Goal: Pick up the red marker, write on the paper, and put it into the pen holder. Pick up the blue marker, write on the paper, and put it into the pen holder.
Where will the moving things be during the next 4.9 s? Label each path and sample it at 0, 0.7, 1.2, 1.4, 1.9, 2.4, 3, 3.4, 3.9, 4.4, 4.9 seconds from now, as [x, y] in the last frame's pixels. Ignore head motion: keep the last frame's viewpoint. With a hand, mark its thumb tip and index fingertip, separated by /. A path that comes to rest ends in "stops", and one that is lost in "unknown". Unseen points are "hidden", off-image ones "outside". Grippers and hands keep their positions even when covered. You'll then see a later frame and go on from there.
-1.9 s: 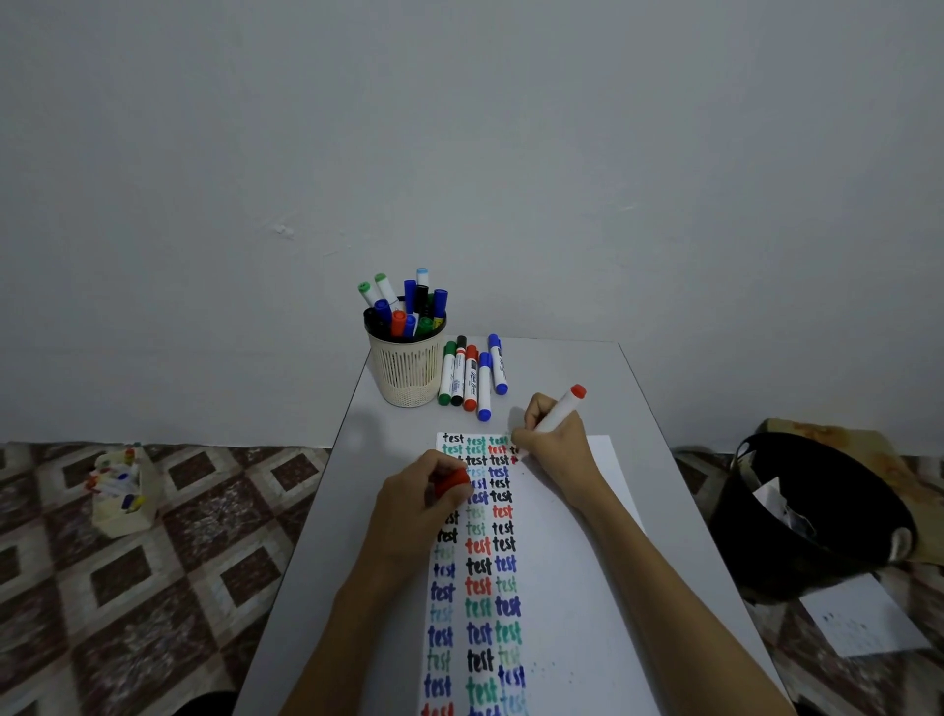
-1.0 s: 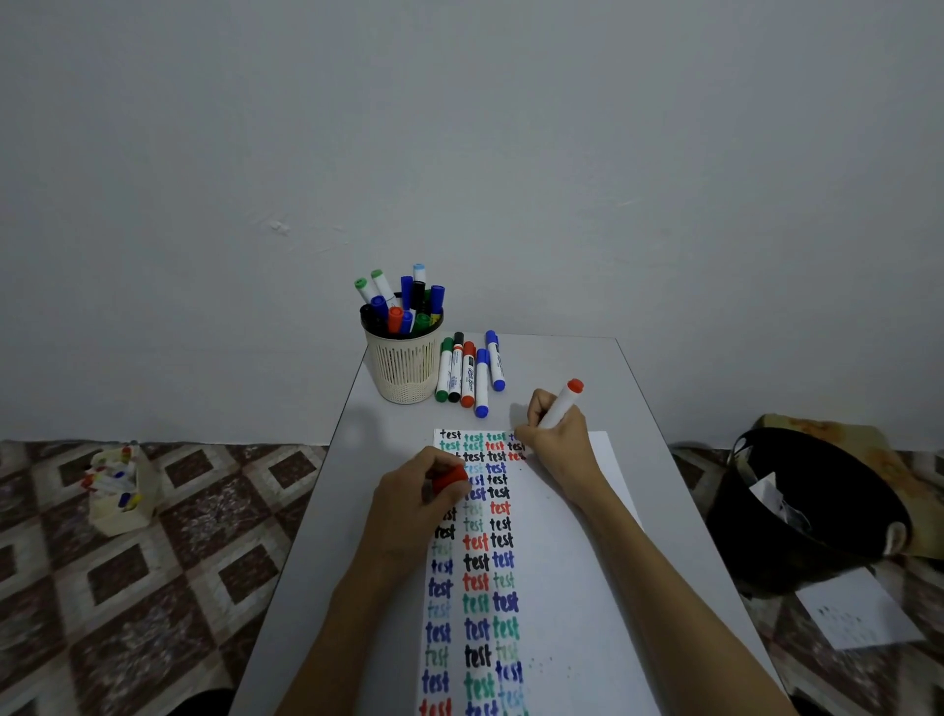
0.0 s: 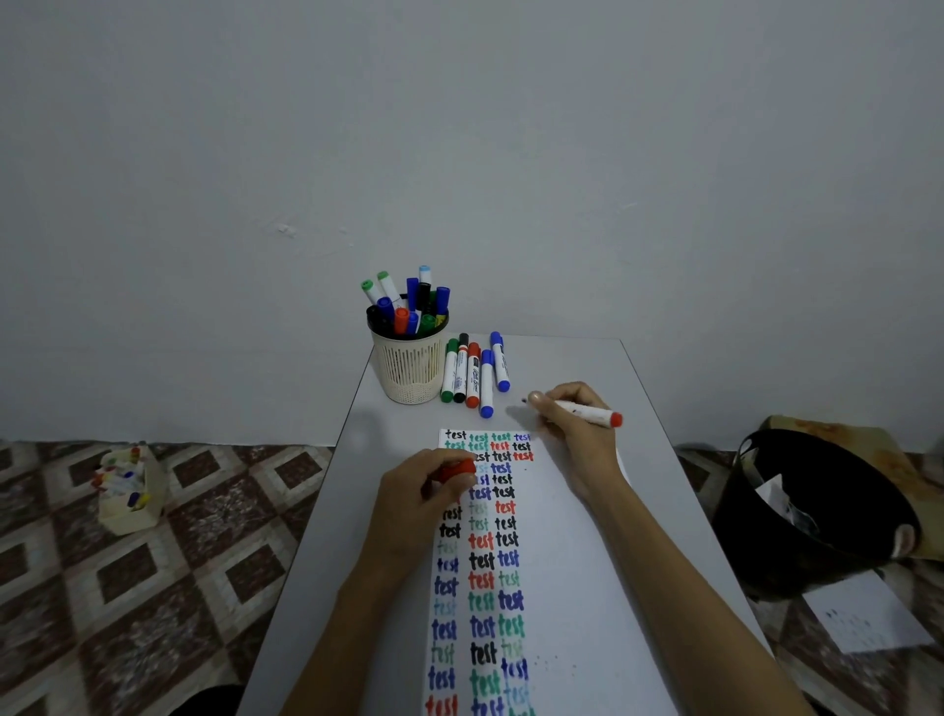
red-capped white marker: [575, 410] [502, 452] [492, 466] [489, 466] [476, 362] [436, 275] [440, 306] stops
blue-capped white marker: [500, 362] [500, 362] [500, 362] [500, 362] [500, 362] [500, 362] [502, 361] [526, 358] [478, 431] [487, 424] [571, 424]
left hand: [469, 474]/[469, 455] [457, 472]/[464, 452] [454, 467]/[460, 459] [457, 465]/[458, 455] [454, 465]/[427, 408] [462, 467]/[455, 434] [462, 467]/[458, 433] [475, 464]/[447, 417] [461, 457]/[470, 458] [461, 461]/[469, 457] [458, 464]/[449, 452]
right hand: [532, 397]/[544, 401] [496, 431]/[507, 440] [482, 469]/[479, 470] [479, 465]/[479, 474] [476, 365]/[469, 356] [432, 280]/[437, 234] [501, 386]/[496, 375] [552, 359]/[547, 355] [458, 432]/[459, 442] [473, 418]/[471, 422] [516, 429]/[542, 431]

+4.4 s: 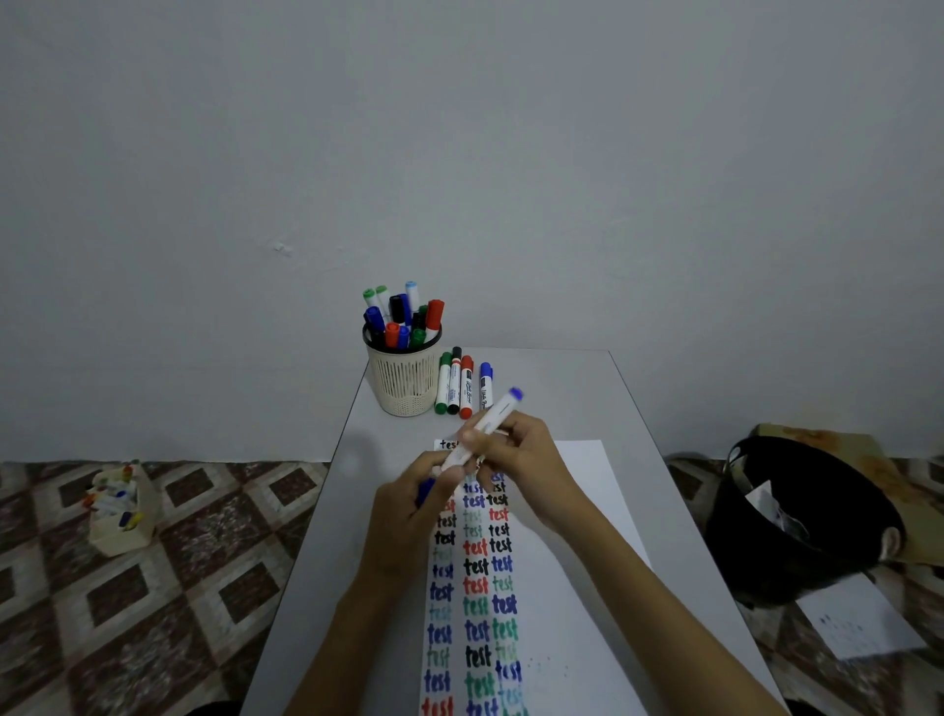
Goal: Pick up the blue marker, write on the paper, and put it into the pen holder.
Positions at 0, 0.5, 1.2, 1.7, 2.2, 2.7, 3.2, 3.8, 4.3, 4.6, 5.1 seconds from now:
blue-capped white marker: [479, 431] [561, 431] [549, 435] [554, 433] [557, 433] [561, 433] [557, 431] [535, 441] [491, 463] [490, 478] [487, 487]
left hand: [456, 468]/[463, 466] [453, 473]/[444, 461] [459, 481]/[452, 470] [460, 483]/[454, 474] [461, 484]/[454, 472] [461, 486]/[455, 474] [461, 486]/[457, 474] [454, 483]/[458, 460] [445, 477]/[451, 462] [448, 482]/[454, 469] [452, 489]/[460, 470]
right hand: [467, 427]/[465, 431] [508, 438]/[534, 439] [510, 448]/[530, 446] [510, 448]/[532, 449] [516, 445]/[538, 447] [521, 444]/[543, 445] [519, 445]/[540, 447] [518, 417]/[530, 434] [493, 462]/[494, 457] [486, 486]/[480, 470] [479, 489]/[475, 485]

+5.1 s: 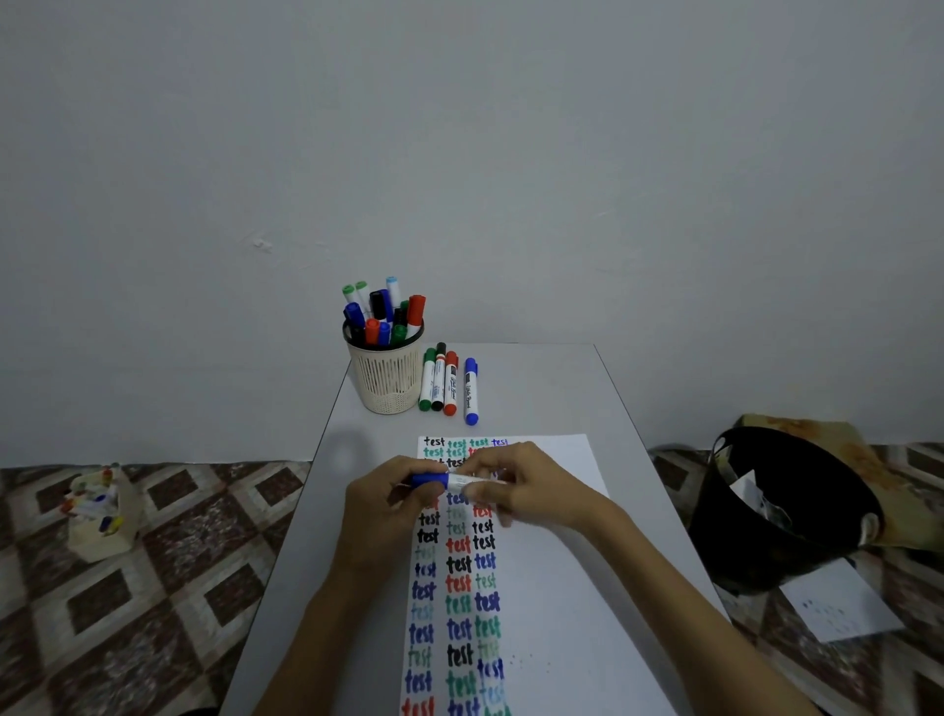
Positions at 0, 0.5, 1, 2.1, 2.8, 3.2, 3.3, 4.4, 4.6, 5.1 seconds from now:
blue-capped white marker: [470, 484] [441, 269] [385, 328] stops
blue-capped white marker: [470, 391] [470, 391] [470, 391] [456, 445] [465, 440] [543, 422] [542, 434] stops
left hand: [436, 487]/[443, 468] [434, 480]/[430, 443] [433, 481]/[431, 449] [447, 473]/[451, 464] [445, 469]/[447, 463] [428, 476]/[439, 472] stops
right hand: [463, 487]/[459, 483] [437, 263]/[471, 201] [412, 299]/[399, 287] [460, 415]/[452, 434] [445, 426]/[449, 441] [501, 419]/[518, 418] [496, 436]/[518, 438] [498, 459]/[516, 456] [503, 459]/[520, 455] [510, 456]/[526, 454]

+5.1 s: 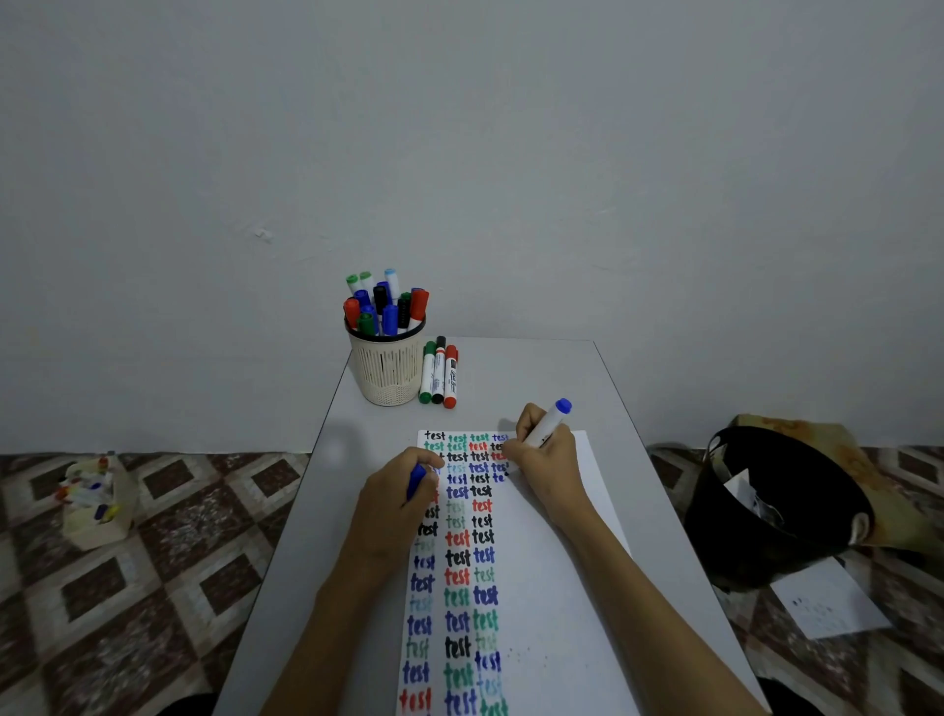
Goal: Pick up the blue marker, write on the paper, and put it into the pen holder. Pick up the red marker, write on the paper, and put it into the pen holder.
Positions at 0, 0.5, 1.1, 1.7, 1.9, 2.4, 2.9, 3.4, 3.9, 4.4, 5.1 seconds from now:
blue-capped white marker: [541, 431] [545, 430] [559, 427] [512, 450] [506, 450] [471, 475] [470, 466] [439, 262] [394, 311] [402, 311] [402, 311]
red-capped white marker: [450, 376] [450, 376] [450, 376] [450, 376] [450, 376] [450, 376] [450, 376] [450, 376] [450, 376] [449, 374] [460, 435]
left hand: [431, 469]/[439, 469] [432, 469]/[439, 468] [437, 467]/[440, 455] [440, 473]/[440, 460] [441, 475]/[444, 462] [434, 478]/[440, 463] [436, 469]/[439, 453] [443, 466]/[438, 435] [441, 468]/[439, 434] [443, 467]/[438, 432] [444, 457]/[439, 424]
right hand: [509, 450]/[525, 447] [516, 447]/[529, 443] [516, 434]/[536, 435] [510, 451]/[515, 442] [499, 453]/[506, 444] [466, 478]/[465, 461] [455, 473]/[451, 459] [434, 267]/[455, 210] [411, 314]/[406, 290] [438, 404]/[448, 376] [478, 392]/[466, 415]

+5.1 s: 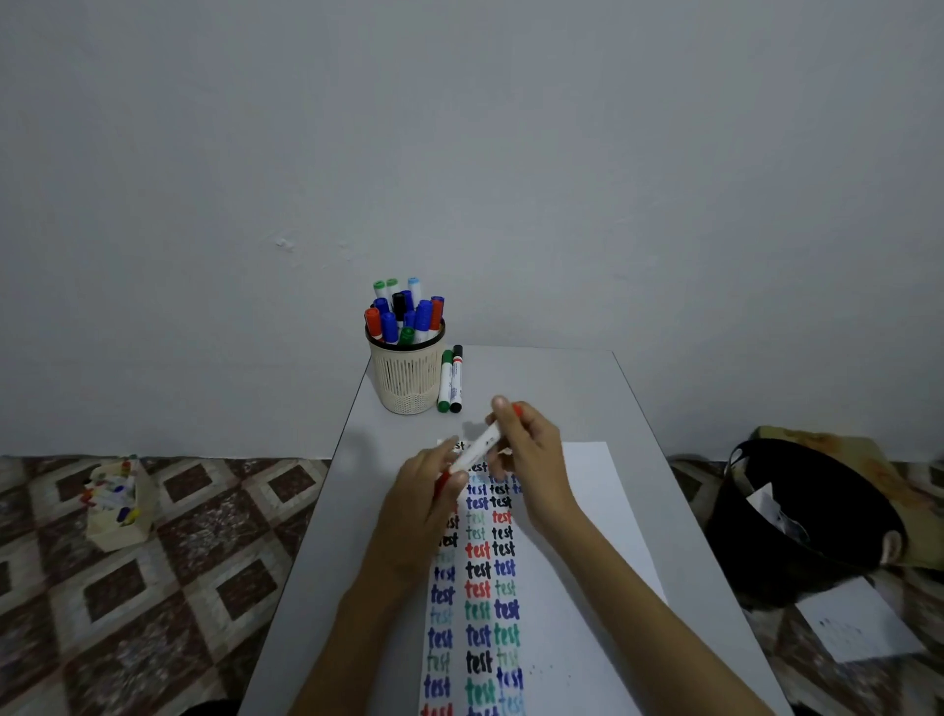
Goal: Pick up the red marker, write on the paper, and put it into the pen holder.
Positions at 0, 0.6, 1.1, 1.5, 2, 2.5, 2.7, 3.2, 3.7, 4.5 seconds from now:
red-capped white marker: [481, 446] [480, 448] [517, 422] [572, 457] [562, 462] [560, 461] [567, 459] [571, 458] [573, 458] [594, 456]
left hand: [464, 467]/[459, 433] [464, 472]/[476, 467] [458, 469]/[463, 450] [457, 478]/[458, 453] [472, 489]/[454, 472] [472, 491]/[456, 472] [472, 491]/[456, 472] [472, 490]/[456, 473] [473, 492]/[459, 474] [465, 494]/[467, 473]
right hand: [498, 402]/[486, 425] [461, 441]/[461, 455] [485, 416]/[496, 421] [516, 460]/[544, 461] [516, 473]/[541, 473] [517, 478]/[540, 475] [522, 474]/[546, 475] [525, 471]/[549, 472] [527, 472]/[554, 472] [539, 449]/[569, 457]

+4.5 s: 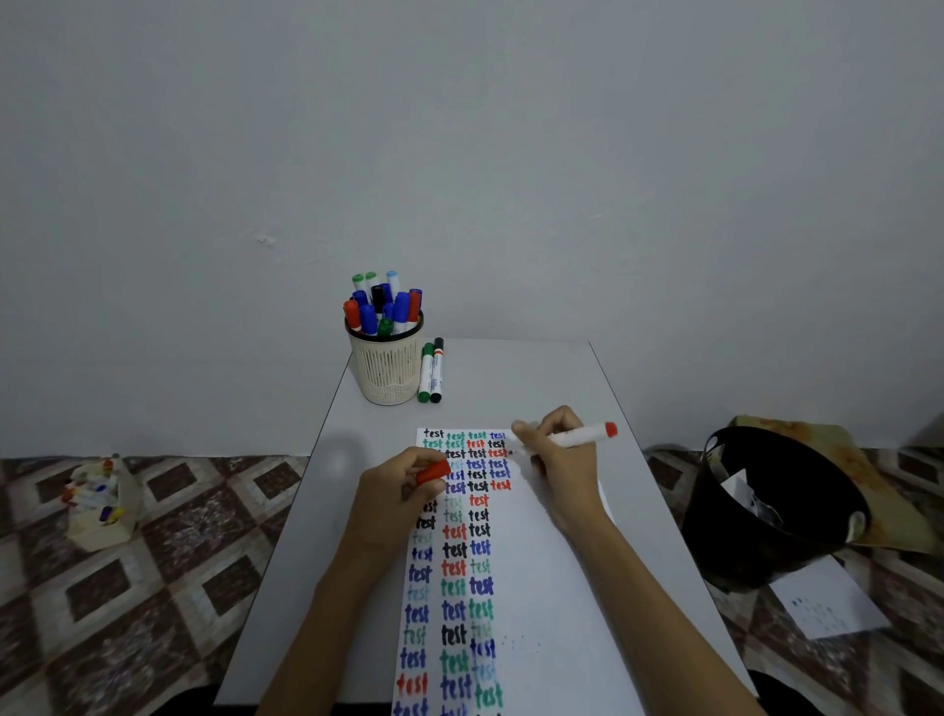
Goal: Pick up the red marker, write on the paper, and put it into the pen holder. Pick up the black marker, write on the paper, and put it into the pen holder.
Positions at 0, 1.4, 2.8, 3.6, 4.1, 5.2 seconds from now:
red-capped white marker: [566, 440] [480, 470] [405, 282] [373, 318] stops
black-capped white marker: [437, 371] [437, 371] [437, 371] [437, 367] [487, 379] [472, 453]
left hand: [442, 478]/[444, 458] [444, 469]/[445, 458] [429, 465]/[425, 443] [425, 463]/[424, 438] [428, 466]/[425, 443] [451, 468]/[458, 454]
right hand: [514, 434]/[542, 441] [471, 477]/[470, 461] [399, 285]/[410, 236] [428, 399]/[437, 380] [507, 380]/[508, 374] [459, 447]/[453, 456]

